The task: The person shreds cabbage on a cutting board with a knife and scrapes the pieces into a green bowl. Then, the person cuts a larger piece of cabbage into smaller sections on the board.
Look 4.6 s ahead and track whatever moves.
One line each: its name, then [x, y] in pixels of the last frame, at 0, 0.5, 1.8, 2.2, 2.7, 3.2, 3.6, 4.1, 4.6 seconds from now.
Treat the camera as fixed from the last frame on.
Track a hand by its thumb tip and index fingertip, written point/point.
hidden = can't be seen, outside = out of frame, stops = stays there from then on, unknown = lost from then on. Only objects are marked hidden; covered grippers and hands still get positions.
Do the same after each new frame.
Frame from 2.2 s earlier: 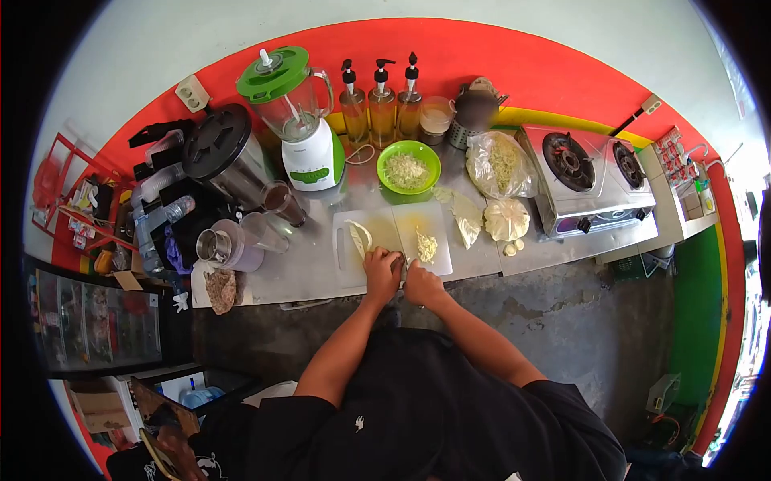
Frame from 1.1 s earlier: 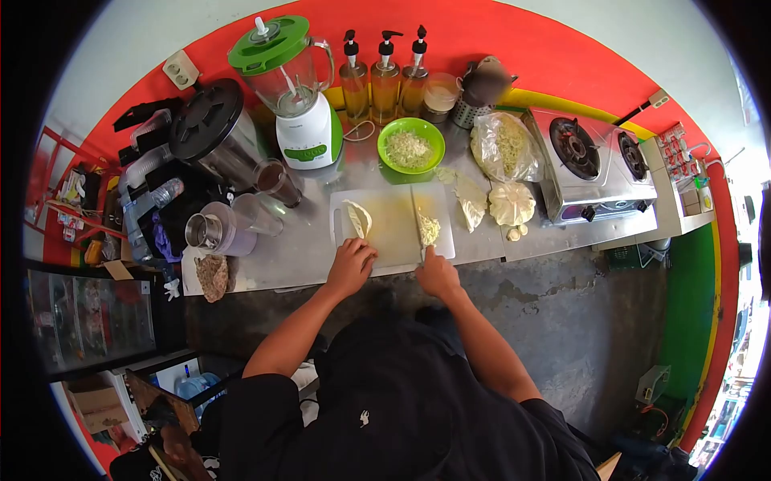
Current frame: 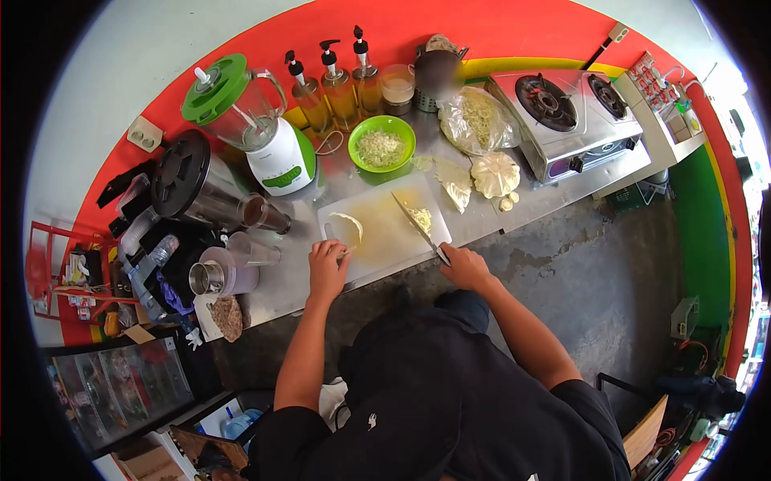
kitchen knife: [420, 228] [415, 232] [400, 228] [399, 226] [397, 223] [396, 223] [395, 225] [393, 222] [392, 220]
cabbage slice: [346, 251] [390, 238] stops
left hand: [348, 254]/[346, 248] [393, 239]/[392, 234] [390, 250]/[398, 238] stops
right hand: [442, 266]/[445, 250] [432, 270]/[438, 254] [419, 265]/[423, 251] [419, 268]/[422, 251] [415, 259]/[418, 244] [414, 261]/[418, 246] [413, 264]/[417, 246] [410, 256]/[413, 242] [410, 257]/[413, 240]

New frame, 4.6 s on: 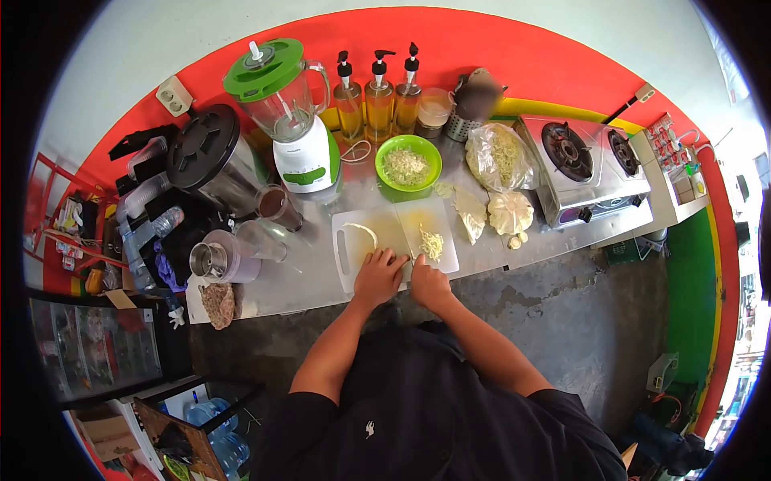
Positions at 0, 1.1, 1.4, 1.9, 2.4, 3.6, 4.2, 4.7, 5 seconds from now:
kitchen knife: [406, 239] [424, 235] [407, 243] [405, 241] [403, 243] [399, 238] stops
right hand: [418, 278]/[423, 263] [435, 278]/[443, 259] [423, 282]/[429, 264] [424, 280]/[427, 266] [421, 286]/[425, 271] [417, 280]/[421, 264] [420, 285]/[421, 263] [420, 291]/[422, 270] [417, 291]/[421, 268]

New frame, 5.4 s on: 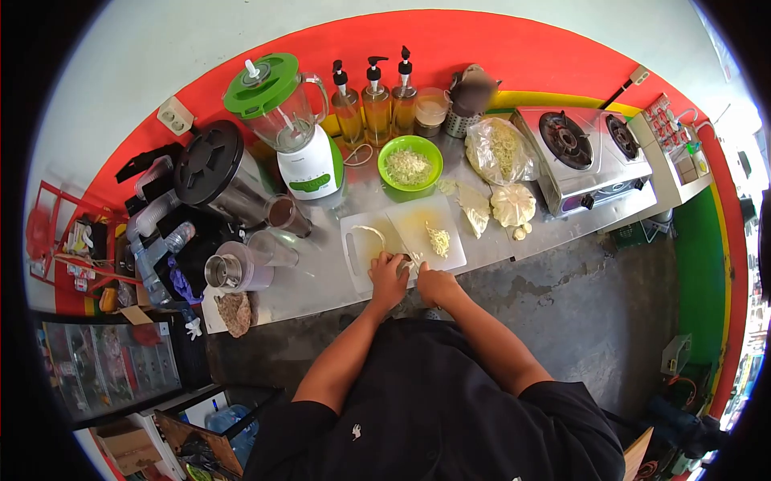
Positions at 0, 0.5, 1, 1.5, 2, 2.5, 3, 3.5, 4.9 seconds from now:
kitchen knife: [402, 244] [401, 242] [399, 243] [399, 247] [399, 246] [398, 246] [399, 251] [397, 249] [431, 244]
right hand: [430, 292]/[430, 267] [428, 289]/[428, 264] [429, 288]/[427, 265] [426, 292]/[428, 272] [422, 286]/[424, 270] [422, 292]/[424, 276] [421, 292]/[423, 276] [420, 295]/[422, 275] [445, 280]/[449, 271]

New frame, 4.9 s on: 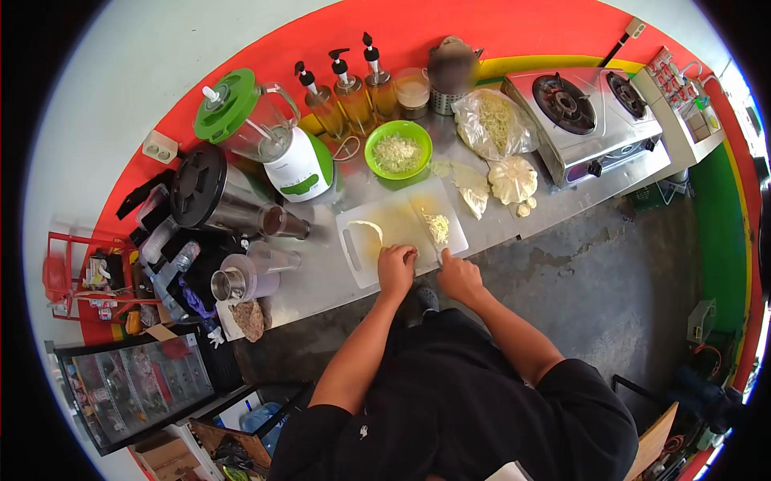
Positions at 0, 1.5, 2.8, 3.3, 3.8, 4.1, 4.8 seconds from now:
kitchen knife: [428, 232] [407, 236] stops
right hand: [446, 267]/[449, 257] [429, 279]/[433, 268] stops

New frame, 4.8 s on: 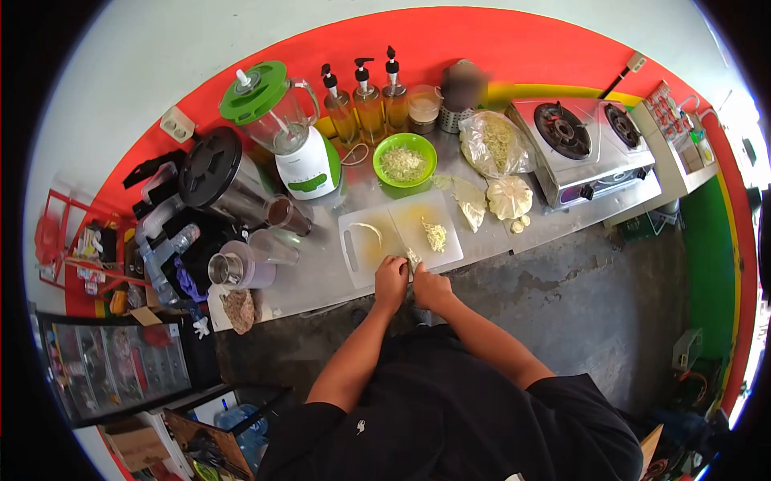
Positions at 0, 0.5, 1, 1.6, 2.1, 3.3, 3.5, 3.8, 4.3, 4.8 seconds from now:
kitchen knife: [402, 243] [400, 241] [400, 244] [397, 243] [397, 244] [416, 240] [423, 235] [421, 231] [399, 230] [404, 240]
curved cabbage strip: [371, 227] [371, 227] [371, 227] [371, 227] [371, 227] [371, 227] [369, 228] [372, 232] [388, 249] [393, 249]
left hand: [404, 261]/[405, 258] [403, 260]/[403, 260] [403, 259]/[402, 260] [403, 260]/[401, 260] [402, 262]/[401, 262] [395, 265]/[394, 262] [379, 246]/[379, 238] [370, 235]/[374, 227] [391, 248]/[389, 247] [395, 249]/[394, 246]
right hand: [421, 290]/[425, 272] [417, 286]/[424, 271] [416, 285]/[421, 268] [416, 282]/[422, 268] [414, 291]/[420, 273] [435, 280]/[442, 265] [442, 273]/[450, 258] [437, 266]/[442, 251] [421, 262]/[424, 247] [425, 274]/[431, 260]

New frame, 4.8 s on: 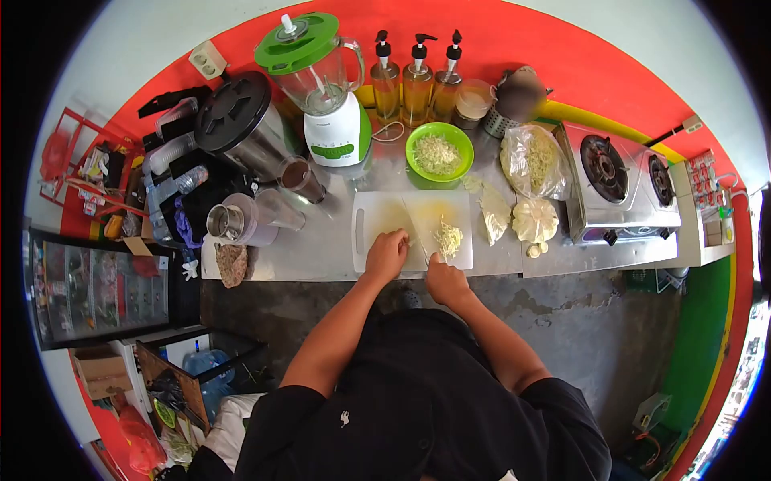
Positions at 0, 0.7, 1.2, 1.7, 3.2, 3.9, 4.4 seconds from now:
kitchen knife: [418, 234] [413, 237] [412, 237] [412, 236] [406, 236] stops
right hand: [430, 275]/[440, 263] [427, 285]/[434, 269] [425, 284]/[434, 269] [417, 282]/[429, 271] [415, 283]/[427, 270] [414, 281]/[424, 271] [411, 278]/[421, 267]

